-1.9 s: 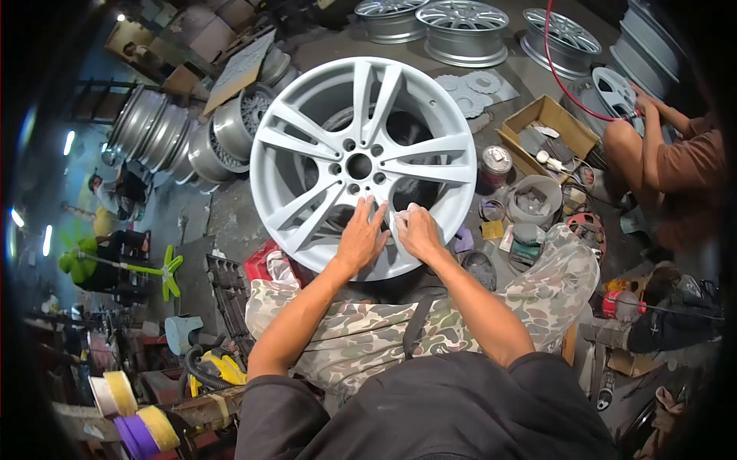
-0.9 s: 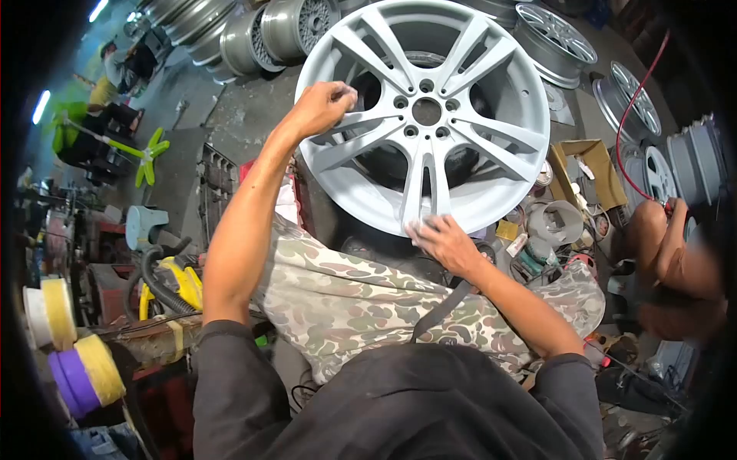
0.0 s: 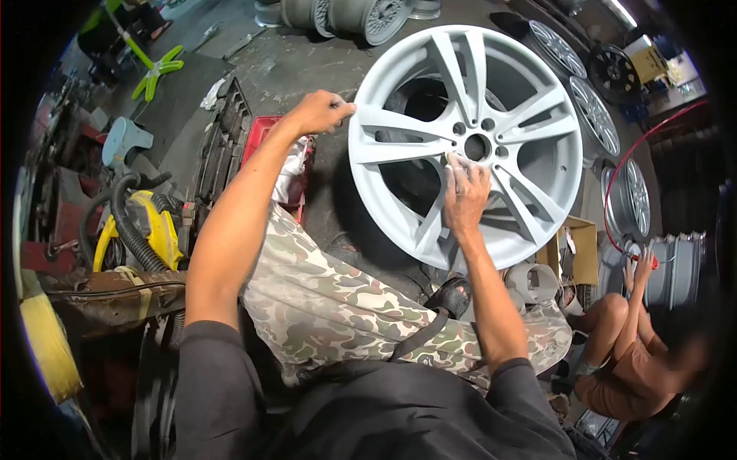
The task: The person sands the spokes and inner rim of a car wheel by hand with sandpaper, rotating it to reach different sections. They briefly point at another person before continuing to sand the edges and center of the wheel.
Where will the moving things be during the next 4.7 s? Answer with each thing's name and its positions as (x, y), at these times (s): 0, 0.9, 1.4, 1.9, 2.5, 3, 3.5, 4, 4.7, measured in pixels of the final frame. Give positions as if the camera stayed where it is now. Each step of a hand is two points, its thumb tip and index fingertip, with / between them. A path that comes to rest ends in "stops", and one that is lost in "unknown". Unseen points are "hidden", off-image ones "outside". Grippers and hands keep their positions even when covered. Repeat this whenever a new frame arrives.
small folded piece of sandpaper: (453, 160) (356, 162) (357, 143) (396, 162) (369, 116) (367, 113) (349, 160) (379, 59) (439, 26)
left hand: (356, 108)/(345, 116) (384, 68)/(372, 89) (383, 72)/(374, 93) (376, 60)/(373, 80) (374, 57)/(371, 83) (373, 62)/(369, 88) (341, 69)/(338, 86) (351, 80)/(347, 89) (366, 85)/(365, 80)
right hand: (449, 172)/(451, 156) (355, 178)/(353, 154) (357, 168)/(353, 145) (405, 174)/(404, 157) (358, 140)/(354, 117) (368, 138)/(355, 113) (368, 178)/(358, 172) (400, 80)/(383, 70) (450, 45)/(437, 31)

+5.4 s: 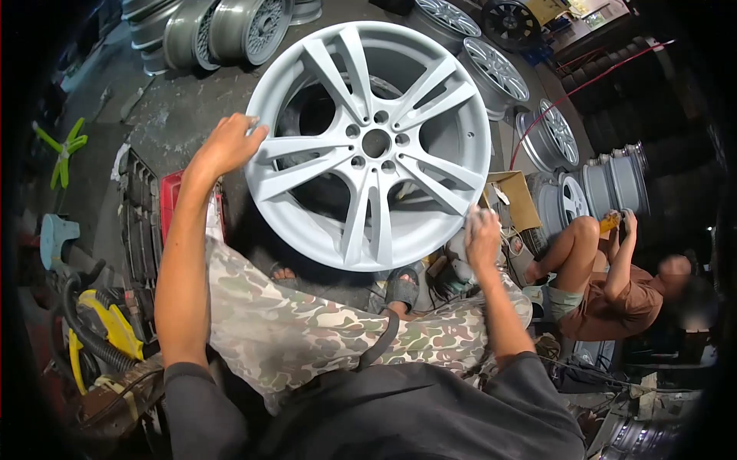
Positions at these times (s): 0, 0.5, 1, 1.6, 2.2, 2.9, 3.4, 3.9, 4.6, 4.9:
small folded piece of sandpaper: (476, 214) (418, 257) (346, 260) (284, 239) (266, 220) (298, 250) hidden hidden (273, 91) (404, 28)
left hand: (265, 129)/(254, 122) (277, 143)/(262, 125) (271, 159)/(254, 140) (269, 156)/(251, 137) (268, 160)/(250, 142) (267, 156)/(253, 137) (455, 260)/(485, 220) (525, 267)/(547, 238) (275, 95)/(274, 90) (249, 102)/(249, 96)
right hand: (471, 220)/(473, 209) (423, 270)/(417, 252) (367, 277)/(346, 265) (303, 263)/(283, 247) (280, 243)/(259, 222) (309, 270)/(288, 254) (304, 283)/(297, 256) (309, 290)/(302, 259) (263, 126)/(250, 108) (401, 33)/(399, 27)

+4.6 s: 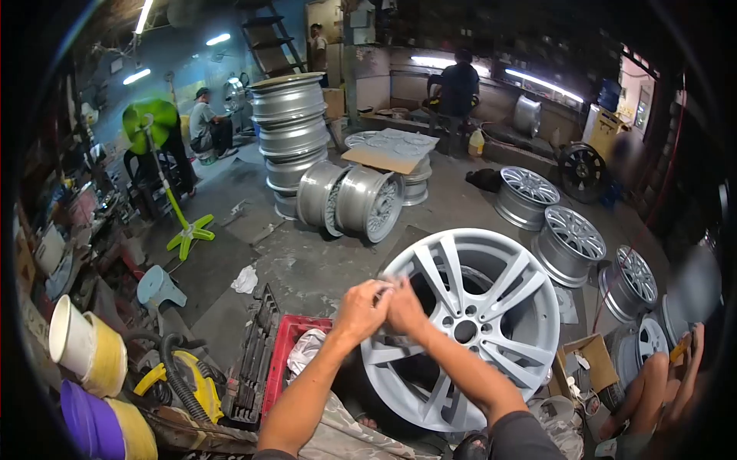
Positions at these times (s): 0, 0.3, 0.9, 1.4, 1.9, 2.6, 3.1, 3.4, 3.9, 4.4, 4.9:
small folded piece of sandpaper: (389, 283) (487, 230) (537, 385) (543, 390) (488, 352) (501, 356) (505, 348) (552, 360) (551, 357) (461, 418) (458, 427)
left hand: (392, 295)/(391, 289) (372, 291)/(372, 286) (371, 291)/(367, 286) (411, 333)/(402, 314) (434, 356)/(428, 326) (441, 354)/(437, 328) (443, 333)/(416, 323) (433, 332)/(402, 328) (431, 316)/(404, 321) stops
right hand: (379, 308)/(371, 293) (484, 235)/(483, 229) (528, 393)/(535, 383) (545, 392)/(545, 386) (485, 363)/(488, 353) (498, 356)/(499, 356) (501, 357)/(504, 347) (542, 369)/(545, 359) (547, 367)/(551, 356) (462, 435)/(458, 417) (463, 440)/(454, 428)

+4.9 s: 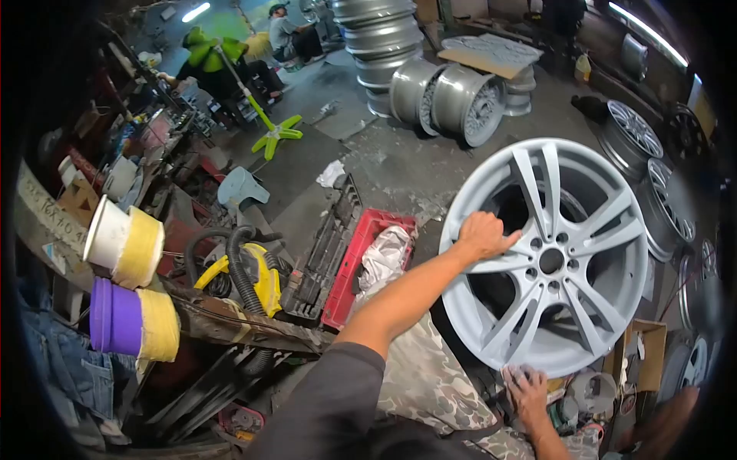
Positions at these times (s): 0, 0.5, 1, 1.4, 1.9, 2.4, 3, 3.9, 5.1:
small folded piece of sandpaper: (511, 371) (521, 348) (506, 362) (511, 371) (529, 329) (544, 286) (535, 288) (490, 360) (512, 317)
right hand: (510, 389)/(507, 372) (521, 370)/(516, 353) (510, 386)/(505, 364) (514, 392)/(509, 369) (531, 352)/(527, 332) (538, 305)/(542, 286) (531, 306)/(533, 289) (497, 380)/(485, 361) (515, 338)/(510, 320)

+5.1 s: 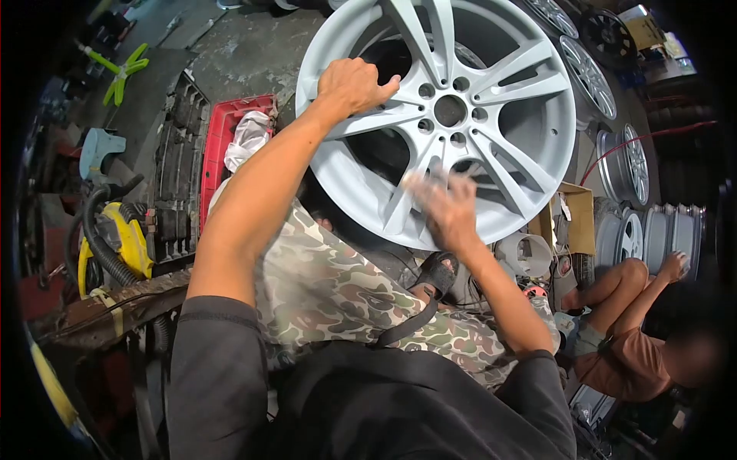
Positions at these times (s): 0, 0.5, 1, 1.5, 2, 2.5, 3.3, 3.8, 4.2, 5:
small folded piece of sandpaper: (412, 182) (430, 151) (404, 207) (401, 233) (554, 188) (543, 168) (529, 151) (487, 195) (469, 189) (479, 150)
left hand: (398, 82)/(360, 88) (398, 83)/(363, 87) (397, 79)/(362, 85) (397, 80)/(364, 86) (324, 39)/(306, 58) (324, 134)/(312, 141) (328, 137)/(324, 146) (321, 38)/(295, 54) (364, 63)/(339, 31) (385, 150)/(367, 116)
right hand: (423, 207)/(411, 186) (433, 171)/(427, 151) (409, 235)/(397, 212) (401, 257)/(395, 232) (549, 200)/(549, 186) (541, 167)/(540, 163) (528, 146)/(526, 157) (484, 187)/(479, 198) (477, 192)/(467, 193) (480, 173)/(477, 154)

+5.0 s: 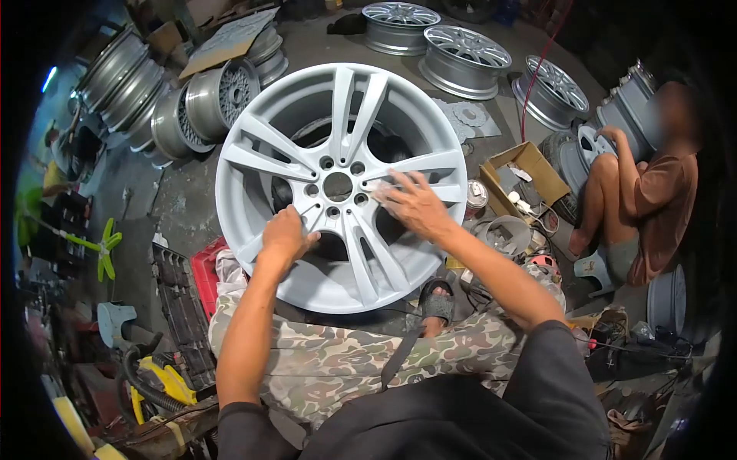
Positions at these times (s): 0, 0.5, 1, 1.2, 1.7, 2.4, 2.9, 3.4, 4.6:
small folded piece of sandpaper: (381, 192) (378, 195) (457, 204) (459, 183) (462, 173) (449, 157) (450, 154) (444, 146) (450, 170)
left hand: (316, 236)/(290, 218) (320, 231)/(292, 222) (298, 236)/(273, 233) (299, 220)/(281, 217) (244, 190)/(238, 194) (246, 217)/(233, 219) (247, 222)/(236, 227) (264, 217)/(256, 217) (266, 218)/(259, 219)
right hand: (393, 209)/(382, 196) (387, 210)/(381, 198) (457, 219)/(458, 201) (459, 200)/(462, 182) (460, 188)/(461, 172) (450, 170)/(448, 155) (450, 170)/(447, 153) (443, 160)/(441, 143) (448, 185)/(447, 167)

